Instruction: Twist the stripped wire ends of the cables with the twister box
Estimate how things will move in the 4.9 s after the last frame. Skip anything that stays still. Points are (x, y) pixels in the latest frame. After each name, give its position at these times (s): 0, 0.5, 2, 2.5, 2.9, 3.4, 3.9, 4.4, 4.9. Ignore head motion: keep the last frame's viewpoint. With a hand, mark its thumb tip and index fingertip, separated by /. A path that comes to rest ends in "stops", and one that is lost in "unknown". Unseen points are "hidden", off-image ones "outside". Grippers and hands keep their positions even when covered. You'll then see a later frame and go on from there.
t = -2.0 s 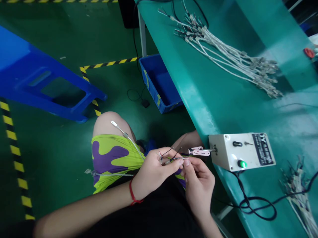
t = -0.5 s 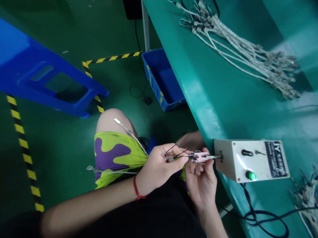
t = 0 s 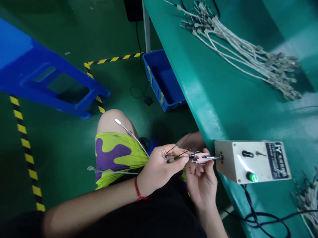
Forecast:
white cables with stripped coloured wire ends: (135, 173) (135, 174) (130, 184) (126, 189) (126, 189) (129, 184) (135, 176) (139, 175) (138, 174)
left hand: (190, 158)/(188, 160) (190, 159)/(191, 161) (189, 173)/(185, 176) (192, 186)/(191, 187) (191, 182)/(189, 184) (183, 159)/(183, 160) (184, 154)/(185, 156) (189, 155)/(190, 158) (189, 154)/(191, 155)
right hand: (210, 158)/(205, 150) (211, 159)/(204, 150) (189, 178)/(189, 172) (192, 173)/(192, 173) (194, 180)/(196, 176) (207, 163)/(196, 167) (210, 158)/(207, 150) stops

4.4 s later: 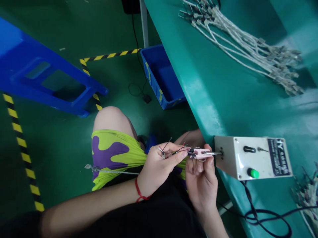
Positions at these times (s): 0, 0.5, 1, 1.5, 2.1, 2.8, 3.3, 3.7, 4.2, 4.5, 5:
white cables with stripped coloured wire ends: (135, 173) (135, 172) (135, 173) (134, 176) (124, 189) (119, 191) (121, 186) (128, 176) (133, 172) stops
left hand: (188, 152)/(189, 155) (188, 151)/(190, 152) (189, 153)/(192, 152) (188, 153)/(189, 157) (183, 170)/(182, 172) (184, 179)/(187, 183) (177, 159)/(179, 159) (180, 151)/(183, 152) (188, 153)/(189, 154) stops
right hand: (209, 155)/(205, 147) (210, 156)/(205, 146) (208, 173)/(217, 166) (235, 176)/(262, 175) (185, 174)/(186, 167) (190, 172)/(192, 165) (198, 165)/(193, 164) (211, 158)/(206, 150) (210, 156)/(204, 148) stops

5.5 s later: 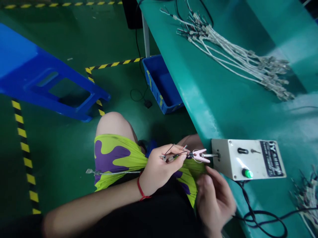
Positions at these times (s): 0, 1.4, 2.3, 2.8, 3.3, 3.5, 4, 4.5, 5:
white cables with stripped coloured wire ends: (136, 172) (125, 194) (114, 204) (111, 205) (113, 197) (116, 190) (120, 184) (128, 177) (134, 173)
left hand: (187, 155)/(187, 156) (182, 188)/(182, 194) (169, 170)/(178, 169) (175, 184)/(169, 203) (171, 177)/(172, 182) (172, 168)/(170, 177) (175, 162)/(171, 164) (181, 152)/(178, 153) (184, 151)/(181, 153)
right hand: (207, 174)/(212, 168) (188, 188)/(189, 189) (180, 178)/(175, 175) (174, 174)/(172, 177) (173, 180)/(170, 175) (176, 169)/(173, 163) (178, 163)/(175, 163) (200, 160)/(183, 155) (209, 157)/(199, 159)

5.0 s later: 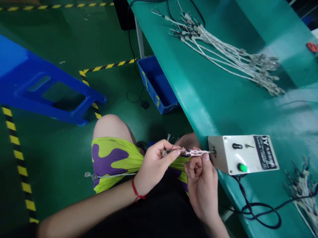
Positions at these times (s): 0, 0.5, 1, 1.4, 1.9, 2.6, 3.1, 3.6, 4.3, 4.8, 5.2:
white cables with stripped coloured wire ends: (132, 174) (133, 170) (134, 169) (135, 168) (135, 168) (135, 170) (133, 174) (128, 183) (124, 185) (123, 181) (123, 178)
left hand: (181, 149)/(178, 152) (181, 150)/(176, 155) (184, 153)/(179, 156) (185, 154)/(181, 156) (184, 153)/(182, 154) (184, 153)/(183, 154) (184, 154)/(182, 155) (185, 174)/(181, 172) (183, 181)/(186, 181) (178, 171)/(180, 171) (177, 164)/(178, 162)
right hand: (206, 154)/(196, 157) (204, 155)/(199, 146) (204, 155)/(199, 146) (203, 155)/(199, 146) (204, 156)/(199, 146) (215, 176)/(230, 168) (225, 174)/(244, 167) (188, 177)/(187, 171) (193, 176)/(196, 169) (181, 174)/(183, 171) (180, 169)/(181, 167)

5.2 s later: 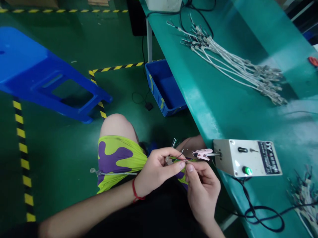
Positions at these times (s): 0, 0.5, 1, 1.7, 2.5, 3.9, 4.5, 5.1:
white cables with stripped coloured wire ends: (135, 173) (139, 171) (143, 168) (145, 166) (146, 168) (138, 181) (138, 179) (139, 173)
left hand: (186, 163)/(185, 161) (187, 152)/(187, 151) (189, 149)/(189, 150) (192, 152)/(191, 152) (192, 154)/(191, 153) (191, 176)/(191, 175) (191, 173)/(191, 176) (187, 159)/(185, 159)
right hand: (187, 168)/(187, 167) (210, 156)/(194, 159) (213, 156)/(205, 148) (210, 156)/(205, 148) (211, 165)/(201, 159) (195, 172)/(193, 177) (195, 177)/(196, 173) (208, 159)/(197, 165)

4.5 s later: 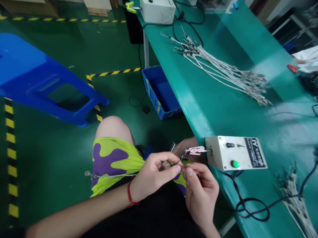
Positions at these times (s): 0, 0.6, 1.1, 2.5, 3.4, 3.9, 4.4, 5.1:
white cables with stripped coloured wire ends: (133, 175) (134, 168) (137, 163) (140, 162) (139, 165) (137, 167) (136, 170) (136, 170)
left hand: (183, 167)/(183, 170) (179, 155)/(178, 155) (180, 147)/(180, 149) (184, 149)/(182, 150) (185, 150)/(183, 151) (180, 153)/(180, 155) (185, 163)/(187, 160) (186, 166)/(188, 168)
right hand: (188, 172)/(189, 168) (200, 154)/(190, 161) (204, 153)/(197, 146) (203, 152)/(198, 145) (223, 171)/(239, 166) (196, 171)/(197, 165) (189, 162)/(188, 164) (191, 161)/(191, 159)

